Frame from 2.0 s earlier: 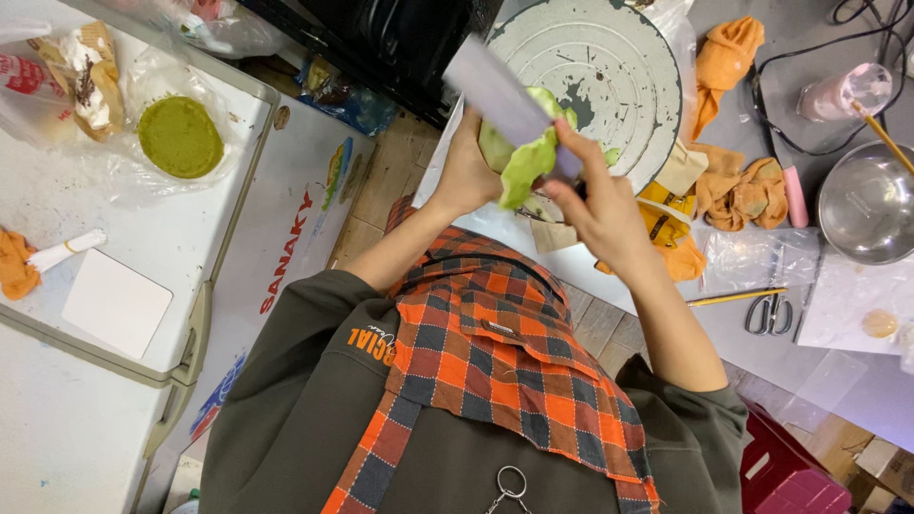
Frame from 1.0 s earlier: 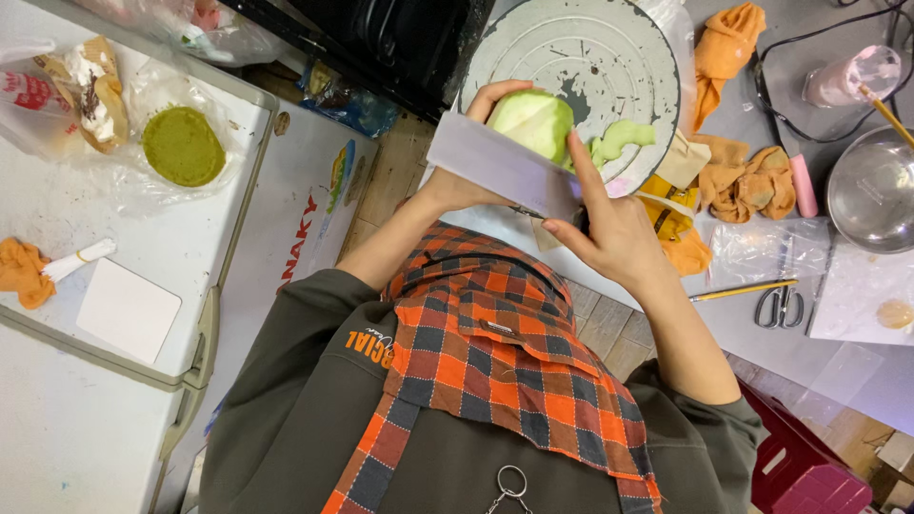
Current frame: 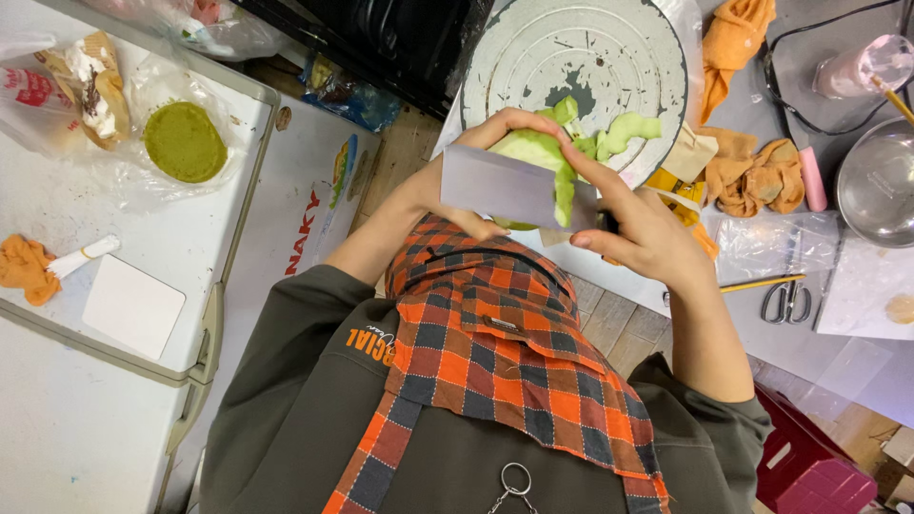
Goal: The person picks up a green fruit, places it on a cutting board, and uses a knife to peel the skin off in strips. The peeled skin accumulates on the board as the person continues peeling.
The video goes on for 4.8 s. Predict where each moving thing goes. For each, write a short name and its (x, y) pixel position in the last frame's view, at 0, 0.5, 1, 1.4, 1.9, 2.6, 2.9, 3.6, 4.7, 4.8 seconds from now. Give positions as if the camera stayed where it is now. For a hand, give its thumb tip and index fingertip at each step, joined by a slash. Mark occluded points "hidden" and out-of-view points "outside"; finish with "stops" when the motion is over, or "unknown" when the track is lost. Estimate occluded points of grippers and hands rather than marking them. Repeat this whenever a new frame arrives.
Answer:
green fruit: (526, 164) (514, 112) (525, 132) (589, 146) (520, 126) (525, 124) (522, 139) (529, 146) (534, 183) (535, 188)
cleaver knife with black handle: (520, 191) (634, 71) (594, 101) (668, 71) (570, 101) (508, 131) (531, 135) (538, 124) (585, 100) (589, 99)
left hand: (501, 235)/(552, 137) (517, 162)/(513, 59) (509, 170)/(536, 96) (569, 206)/(580, 106) (529, 161)/(513, 77) (537, 183)/(515, 96) (534, 184)/(506, 124) (542, 199)/(523, 137) (529, 243)/(528, 176) (527, 247)/(531, 182)
right hand: (570, 236)/(577, 155) (630, 167)/(678, 89) (582, 174)/(639, 113) (629, 181)/(596, 139) (577, 186)/(655, 107) (533, 202)/(564, 145) (553, 211)/(576, 135) (563, 205)/(590, 147) (616, 194)/(589, 156) (628, 192)/(594, 161)

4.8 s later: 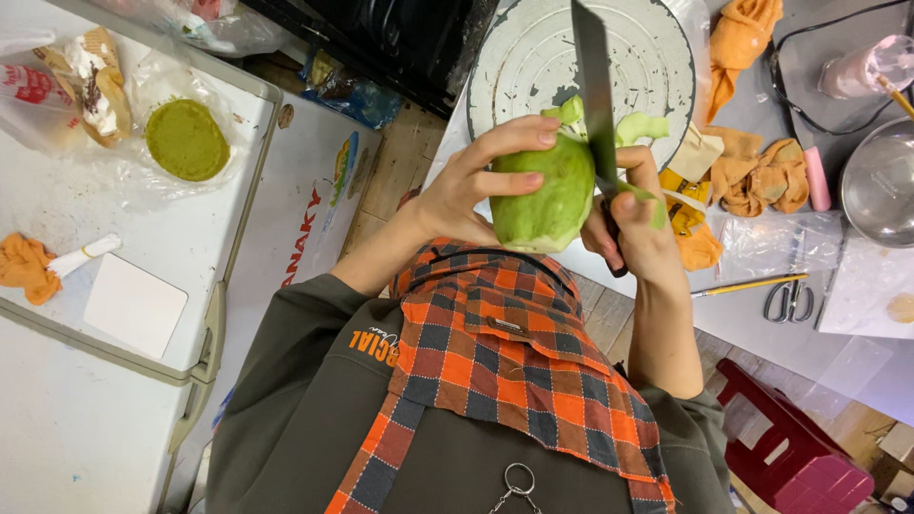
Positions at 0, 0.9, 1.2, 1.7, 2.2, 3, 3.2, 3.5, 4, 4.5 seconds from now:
green fruit: (541, 191) (554, 206) (514, 132) (526, 114) (538, 113) (532, 134) (535, 134) (532, 140) (535, 137) (521, 138)
cleaver knife with black handle: (596, 103) (655, 108) (640, 99) (493, 188) (498, 155) (486, 197) (485, 180) (493, 190) (489, 185) (482, 181)
left hand: (531, 250)/(538, 186) (533, 274)/(548, 192) (501, 194)/(497, 89) (499, 127)/(541, 122) (501, 134)/(529, 122) (516, 186)/(533, 93) (523, 169)/(532, 95) (525, 179)/(540, 104) (528, 188)/(541, 92) (502, 224)/(524, 103)
right hand: (634, 197)/(600, 165) (688, 172)/(604, 172) (676, 144)/(604, 152) (534, 230)/(590, 139) (538, 214)/(573, 148) (529, 244)/(561, 158) (528, 228)/(557, 158) (540, 240)/(558, 176) (539, 240)/(571, 156) (535, 232)/(578, 135)

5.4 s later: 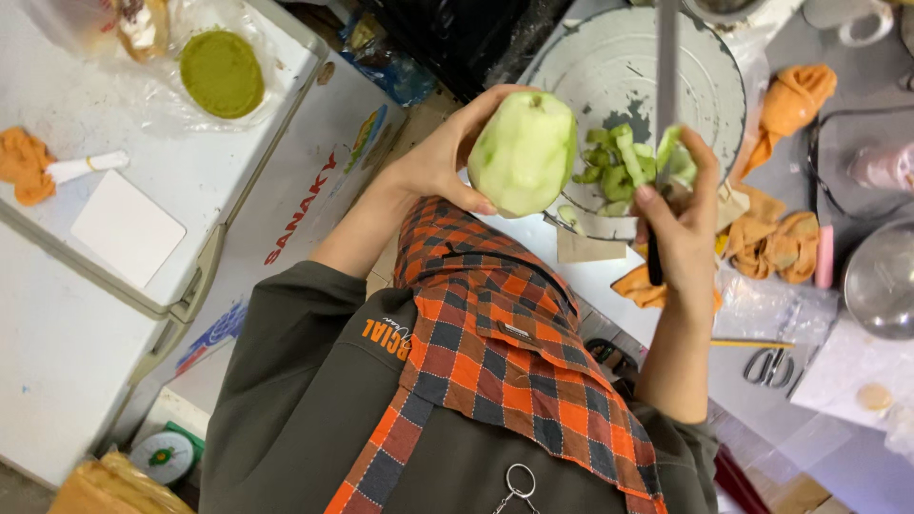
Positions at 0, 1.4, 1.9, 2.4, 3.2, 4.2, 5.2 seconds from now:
green fruit: (523, 153) (553, 103) (551, 105) (544, 114) (538, 138) (542, 187) (573, 108)
cleaver knife with black handle: (665, 100) (490, 153) (623, 141) (535, 191) (497, 216) (549, 121) (535, 168)
left hand: (489, 215)/(530, 102) (511, 157)/(535, 111) (509, 133)/(553, 83) (505, 143)/(553, 96) (516, 152)/(576, 89) (504, 228)/(567, 140) (524, 124)/(564, 95)
right hand: (646, 188)/(681, 132) (523, 220)/(572, 144) (616, 231)/(647, 174) (569, 236)/(643, 153) (552, 259)/(590, 166) (575, 217)/(627, 152) (559, 229)/(633, 142)

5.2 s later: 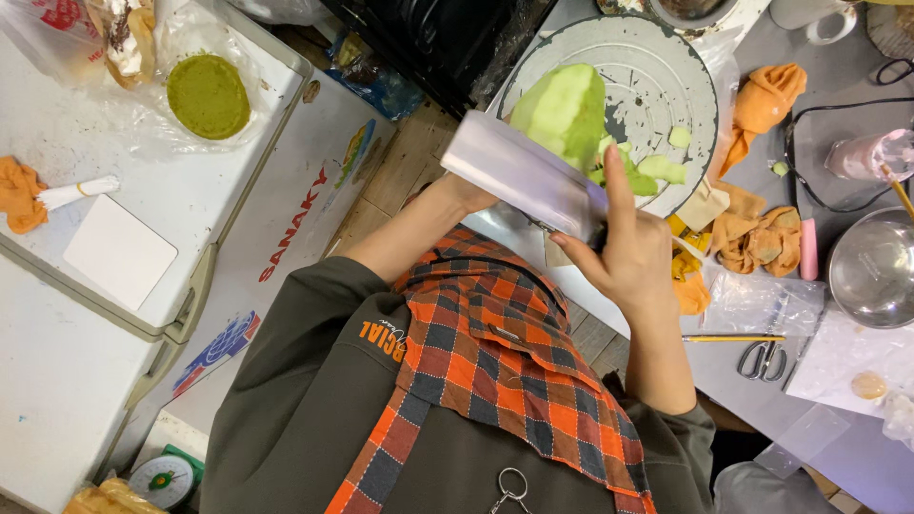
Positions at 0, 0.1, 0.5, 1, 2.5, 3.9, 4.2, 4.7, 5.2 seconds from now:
green fruit: (560, 117) (562, 119) (565, 117) (556, 127) (525, 135) (543, 175) (552, 173) (523, 137) (538, 123)
cleaver knife with black handle: (526, 177) (515, 171) (513, 153) (516, 182) (631, 92) (544, 143) (530, 174) (668, 128) (611, 133)
left hand: (513, 134)/(551, 104) (518, 132)/(550, 99) (541, 146)/(566, 81) (539, 152)/(566, 85) (481, 142)/(528, 94) (532, 206)/(559, 125) (518, 219)/(558, 138) (481, 144)/(538, 111) (502, 121)/(543, 109)
right hand: (551, 235)/(620, 149) (545, 231)/(607, 141) (543, 221)/(590, 148) (553, 239)/(604, 150) (612, 182)/(639, 121) (568, 210)/(618, 144) (567, 231)/(604, 154) (666, 186)/(668, 135) (603, 199)/(662, 140)

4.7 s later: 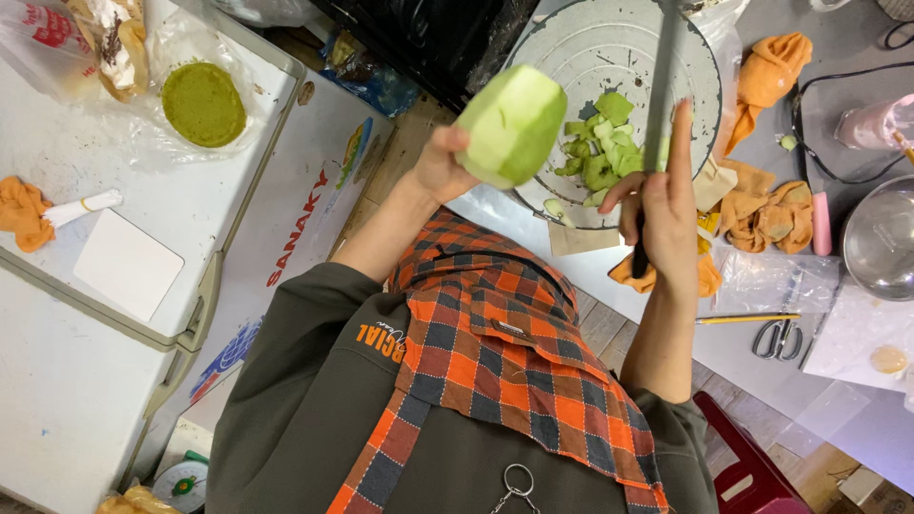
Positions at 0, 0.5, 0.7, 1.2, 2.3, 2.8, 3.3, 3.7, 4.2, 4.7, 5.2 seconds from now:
green fruit: (511, 126) (526, 110) (540, 108) (550, 104) (533, 154) (520, 123) (548, 114) (560, 112) (565, 152) (550, 191) (533, 131)
cleaver knife with black handle: (660, 107) (602, 116) (491, 157) (506, 137) (562, 94) (628, 109) (495, 165) (515, 157) (530, 163) (593, 156) (653, 122)
left hand: (467, 136)/(526, 97) (488, 111)/(532, 96) (511, 122)/(527, 80) (529, 143)/(532, 59) (505, 185)/(540, 88) (462, 123)/(537, 84) (512, 136)/(534, 111) (520, 170)/(541, 79) (513, 195)/(562, 106) (514, 219)/(578, 139) (490, 127)/(543, 111)
right hand: (660, 167)/(661, 114) (596, 184)/(655, 120) (527, 222)/(582, 137) (537, 212)/(583, 152) (582, 184)/(612, 124) (659, 147)/(590, 138) (529, 223)/(585, 149) (544, 230)/(603, 155) (570, 233)/(611, 178) (584, 230)/(628, 158) (632, 198)/(626, 140)

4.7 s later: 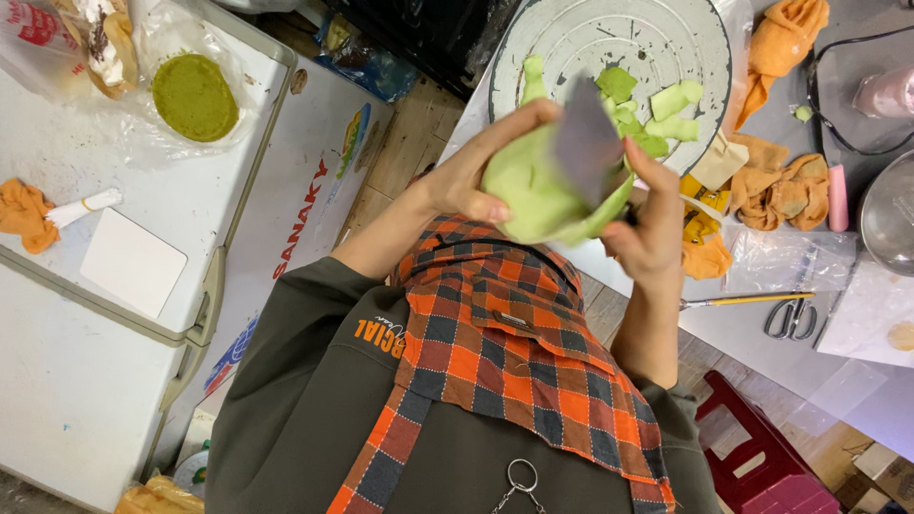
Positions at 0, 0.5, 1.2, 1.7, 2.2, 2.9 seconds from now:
green fruit: (543, 183) (526, 120) (525, 164) (553, 126) (531, 163) (499, 174)
cleaver knife with black handle: (588, 143) (650, 104) (566, 117) (528, 178) (564, 112) (624, 77)
left hand: (506, 214)/(569, 127) (481, 118)/(536, 99) (497, 167)/(556, 118) (475, 144)/(545, 119) (503, 175)/(558, 120) (468, 183)/(526, 140)
right hand: (581, 220)/(625, 144) (630, 186)/(623, 124) (561, 195)/(633, 115) (550, 238)/(626, 146) (578, 205)/(614, 124) (609, 181)/(646, 118)

